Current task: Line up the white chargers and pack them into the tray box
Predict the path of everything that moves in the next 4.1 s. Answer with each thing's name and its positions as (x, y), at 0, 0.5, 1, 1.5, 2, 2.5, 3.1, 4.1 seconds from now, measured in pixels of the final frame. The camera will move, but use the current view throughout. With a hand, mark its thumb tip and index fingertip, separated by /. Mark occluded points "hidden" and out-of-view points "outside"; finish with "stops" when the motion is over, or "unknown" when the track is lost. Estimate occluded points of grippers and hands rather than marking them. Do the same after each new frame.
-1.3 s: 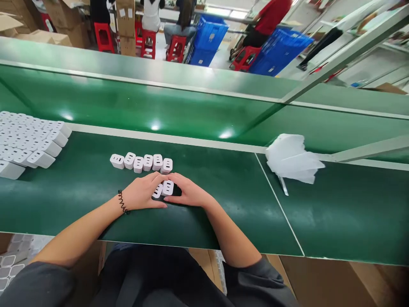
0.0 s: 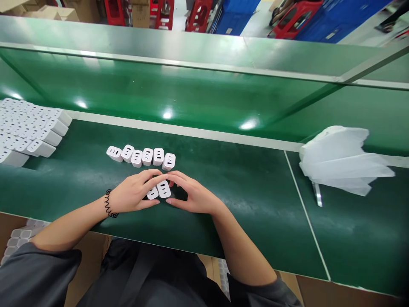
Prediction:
white charger: (114, 153) (114, 153) (114, 153) (114, 153) (114, 153) (114, 153) (113, 154) (100, 189)
white charger: (127, 153) (127, 153) (127, 153) (127, 153) (127, 153) (127, 153) (127, 153) (110, 186)
white charger: (137, 158) (136, 158) (136, 158) hidden hidden hidden (126, 190) (126, 190)
white charger: (148, 156) (148, 156) (148, 156) (146, 157) (148, 170) (136, 185) (138, 189) (138, 189)
white charger: (158, 156) (158, 156) (158, 156) (158, 156) (191, 169) (191, 188) (185, 184) (183, 186)
white charger: (169, 161) (171, 169) (174, 186) (171, 188) stops
left hand: (159, 201)/(168, 176) (148, 174)/(150, 163) (142, 166)/(142, 147) (145, 166)/(147, 148) (147, 177)/(148, 165) (135, 198)/(136, 181) (117, 157)/(118, 145) (115, 196)/(107, 177)
right hand: (170, 198)/(162, 179) (174, 175)/(166, 162) (174, 192)/(184, 186) (161, 169)/(158, 153) (180, 173)/(183, 160) (182, 194)/(187, 181) (186, 169)/(180, 169) (173, 205)/(168, 176)

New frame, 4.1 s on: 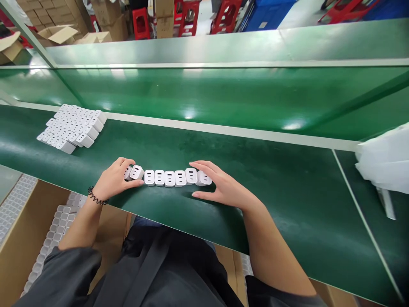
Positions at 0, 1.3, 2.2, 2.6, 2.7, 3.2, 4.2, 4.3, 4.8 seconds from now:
white charger: (128, 173) (156, 161) (156, 163) hidden hidden hidden (147, 160) stops
white charger: (136, 172) (162, 162) (162, 163) (163, 165) (164, 165) (169, 168) (157, 161) (157, 161) (155, 164)
white charger: (149, 177) (174, 162) (175, 161) (176, 161) (176, 161) (180, 163) (168, 160) (170, 155) (168, 140)
white charger: (160, 177) (184, 164) (185, 164) (186, 163) (186, 164) (191, 165) (178, 158) (181, 152) (178, 138)
white charger: (204, 177) hidden hidden hidden hidden hidden (224, 177) stops
white charger: (191, 176) (218, 171) (220, 172) (218, 174) hidden hidden (215, 173) stops
white charger: (170, 178) (194, 167) (195, 168) (196, 168) (196, 167) (201, 167) (191, 166) stops
white charger: (180, 177) (206, 168) (207, 170) (207, 171) (207, 168) (205, 168) stops
left hand: (140, 180)/(133, 164) (170, 169)/(173, 152) (170, 169)/(174, 151) (171, 169)/(174, 152) (171, 169)/(174, 152) (175, 176)/(180, 157) (148, 140)/(162, 144) (147, 139)/(161, 143) (146, 138)/(158, 144)
right hand: (193, 192)/(189, 166) (198, 180)/(199, 154) (215, 181)/(208, 160) (200, 178)/(200, 159) (198, 178)/(195, 164) (196, 182)/(190, 167) (173, 179)/(166, 164) (171, 171)/(168, 157) (152, 166)/(149, 157)

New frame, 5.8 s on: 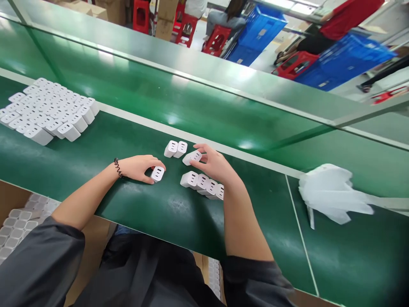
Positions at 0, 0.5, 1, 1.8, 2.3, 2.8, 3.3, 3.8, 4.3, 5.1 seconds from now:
white charger: (157, 174) (166, 179) (173, 176) (177, 184) (179, 187) (182, 189) (181, 191) (183, 191) (181, 191) (187, 190)
white charger: (192, 158) (186, 148) stops
white charger: (220, 192) (221, 192) (223, 192) (214, 198) (212, 200) (210, 201) stops
white charger: (211, 188) (211, 188) (213, 187) (205, 193) (205, 199) stops
white charger: (190, 180) (190, 180) (190, 180) (183, 186) (183, 191) (184, 190) (185, 192) (186, 192) stops
white charger: (201, 182) (201, 182) (204, 182) (194, 192) stops
left hand: (152, 182)/(163, 172) (161, 186)/(173, 172) (172, 184)/(179, 165) (185, 197)/(191, 179) (190, 203)/(195, 185) (189, 203)/(198, 183) (188, 205)/(201, 184) (186, 211)/(205, 184) (184, 206)/(204, 182) (193, 210)/(208, 180)
right hand: (189, 161)/(191, 147) (189, 157)/(188, 138) (215, 201)/(209, 170) (202, 204)/(196, 182) (195, 203)/(191, 185) (209, 209)/(203, 190) (206, 206)/(202, 193) (206, 207)/(203, 190) stops

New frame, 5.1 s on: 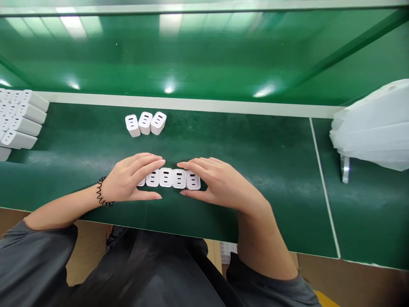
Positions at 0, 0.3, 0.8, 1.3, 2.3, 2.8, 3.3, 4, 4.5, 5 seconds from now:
white charger: (141, 181) (137, 184) (130, 189) (123, 194) (116, 221) (116, 220) (102, 230) hidden hidden hidden
white charger: (193, 180) (189, 179) (183, 177) (176, 175) stops
white charger: (180, 178) (183, 183) (173, 182) (131, 146) (106, 179) (102, 189) hidden hidden hidden hidden
white charger: (153, 178) (157, 181) (152, 176) (125, 181) (115, 206) (113, 208) (94, 218) hidden hidden hidden
white charger: (166, 177) (170, 180) (162, 178) (128, 165) (110, 192) (108, 198) (86, 206) hidden hidden hidden
left hand: (161, 198)/(166, 162) (164, 193)/(169, 168) (164, 191)/(160, 165) (110, 133)/(141, 149) (97, 173)/(119, 173) (116, 215)/(107, 192) (96, 223)/(81, 198) (75, 244)/(65, 247) (69, 246)/(59, 256) (63, 245)/(56, 254)
right hand: (182, 188)/(178, 168) (171, 189)/(170, 173) (158, 188)/(160, 166) (164, 187)/(162, 161) (119, 213)/(88, 185) (120, 209)/(90, 181) (115, 210)/(98, 175) (117, 209)/(101, 193) (115, 211)/(95, 199) (113, 210)/(96, 200)

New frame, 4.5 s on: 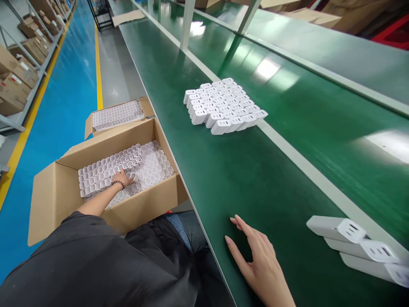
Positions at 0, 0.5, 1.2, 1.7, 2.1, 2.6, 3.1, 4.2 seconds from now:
white charger: outside outside outside outside outside outside outside (222, 210)
left hand: (132, 176)/(123, 172) (132, 172)/(124, 169) (143, 177)/(145, 173) (142, 180)/(142, 178) (138, 170)/(137, 166) (132, 173)/(137, 173) (133, 173)/(138, 171) (237, 235)/(260, 229)
right hand: (229, 237)/(236, 214) (231, 237)/(233, 215) (230, 237)/(230, 215) (230, 237)/(229, 217) (229, 237)/(229, 217) (229, 236)/(226, 217) outside/(342, 300) (261, 256)/(271, 236)

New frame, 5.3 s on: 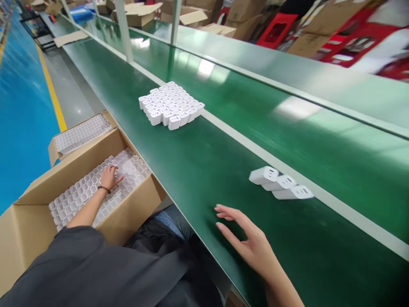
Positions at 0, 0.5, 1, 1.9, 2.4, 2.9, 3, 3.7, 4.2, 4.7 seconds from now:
white charger: (295, 193) (295, 193) (295, 193) (259, 193) (267, 201) (266, 192) (258, 179) (170, 129) stops
white charger: (281, 182) (281, 182) (281, 182) (249, 181) (256, 194) (255, 187) (246, 175) (162, 128) stops

